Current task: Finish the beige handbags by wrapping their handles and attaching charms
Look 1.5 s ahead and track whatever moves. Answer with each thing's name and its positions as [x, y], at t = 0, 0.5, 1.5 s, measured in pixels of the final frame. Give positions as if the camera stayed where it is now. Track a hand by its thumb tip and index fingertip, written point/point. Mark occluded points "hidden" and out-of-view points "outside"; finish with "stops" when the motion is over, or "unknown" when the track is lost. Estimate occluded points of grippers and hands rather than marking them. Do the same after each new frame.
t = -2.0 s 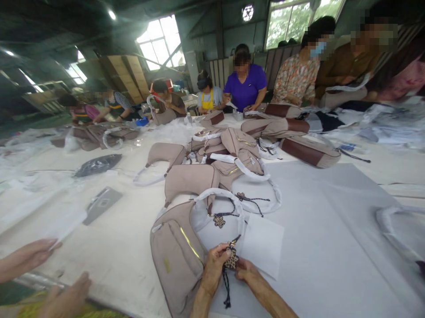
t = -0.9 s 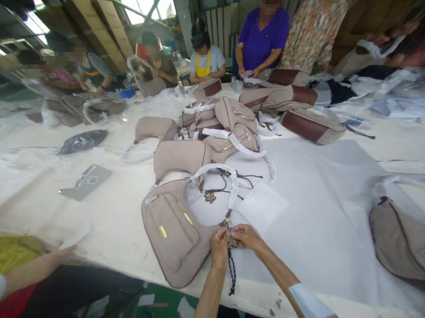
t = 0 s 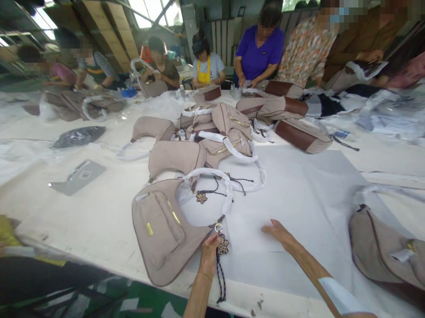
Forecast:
small white tissue sheet: [254, 231] [247, 240] [237, 240]
right hand: [263, 227]/[260, 225] [256, 236]/[253, 231] [221, 225]/[225, 229]

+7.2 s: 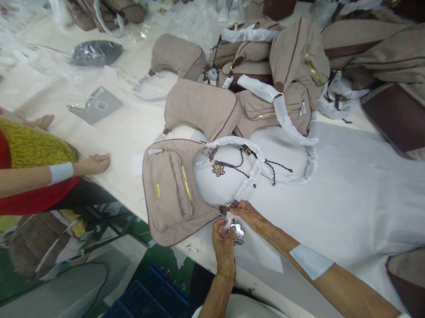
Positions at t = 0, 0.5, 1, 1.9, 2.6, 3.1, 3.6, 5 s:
flower charm with black braided cord: [237, 234] [235, 234] [237, 238] [230, 243] [234, 238] [233, 236] [234, 241] [238, 244]
left hand: [235, 226]/[227, 220] [233, 230]/[230, 225] [237, 230]/[234, 233] [233, 233]/[231, 222] [234, 229]/[233, 222] [236, 226]/[235, 225] [238, 233]/[233, 229] [240, 232]/[233, 228]
right hand: [230, 209]/[235, 215] [231, 211]/[230, 214] [232, 212]/[234, 217] [242, 217]/[238, 211] [228, 216]/[227, 219] [228, 214]/[227, 215] [243, 219]/[243, 220] [249, 218]/[250, 213]

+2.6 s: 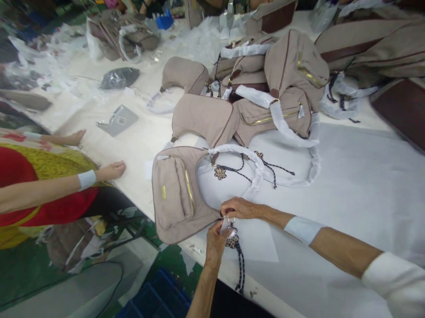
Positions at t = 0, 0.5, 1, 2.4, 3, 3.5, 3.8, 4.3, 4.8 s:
flower charm with black braided cord: [232, 238] [231, 236] [232, 241] [237, 244] [235, 249] [238, 248] [235, 248] stops
small white tissue sheet: [256, 240] [256, 241] [259, 247] [259, 250] [258, 258] [254, 257] [252, 258] [254, 253] [257, 252]
left hand: [233, 229]/[233, 223] [234, 227]/[234, 225] [236, 233]/[232, 229] [238, 233]/[232, 229] [233, 236]/[229, 230] [233, 235]/[227, 227] [233, 236]/[227, 227] [235, 239]/[229, 230] [232, 239]/[228, 229]
right hand: [226, 216]/[226, 219] [226, 214]/[227, 216] [241, 220]/[241, 221] [247, 220]/[250, 215] [242, 227]/[241, 229] [237, 223]/[237, 227] [239, 223]/[239, 226] [253, 280]/[252, 277] [232, 292]/[236, 295]

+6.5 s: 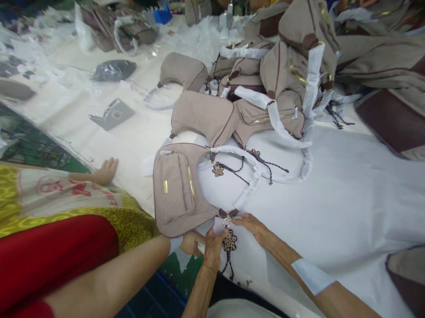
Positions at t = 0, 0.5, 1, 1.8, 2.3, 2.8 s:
right hand: [232, 221]/[232, 224] [227, 220]/[229, 222] [229, 221]/[233, 224] [223, 222]/[228, 225] [232, 222]/[228, 228] [231, 223]/[231, 227]

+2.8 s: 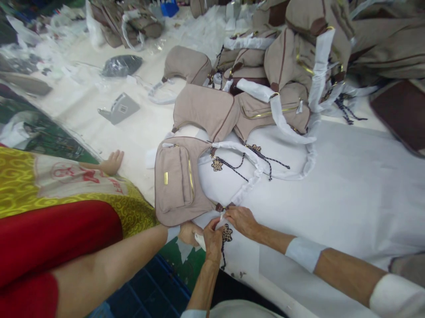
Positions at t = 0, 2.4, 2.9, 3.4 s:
flower charm with black braided cord: [226, 233] [227, 240] stops
small white tissue sheet: [242, 247] [240, 237] [240, 249] [230, 254]
right hand: [227, 216]/[227, 220] [233, 233]/[230, 230] [238, 227]/[239, 227] [224, 224]/[224, 224]

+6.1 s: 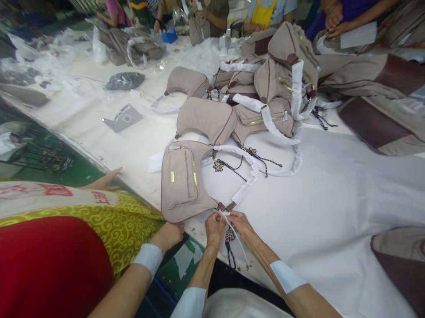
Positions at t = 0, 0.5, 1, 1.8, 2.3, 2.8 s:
flower charm with black braided cord: [230, 234] [230, 234] [230, 234] hidden hidden [224, 253]
small white tissue sheet: [236, 238] [226, 234] [228, 232] hidden hidden [223, 241]
left hand: [226, 219]/[225, 219] [228, 218]/[227, 218] [221, 210]/[225, 220] unknown

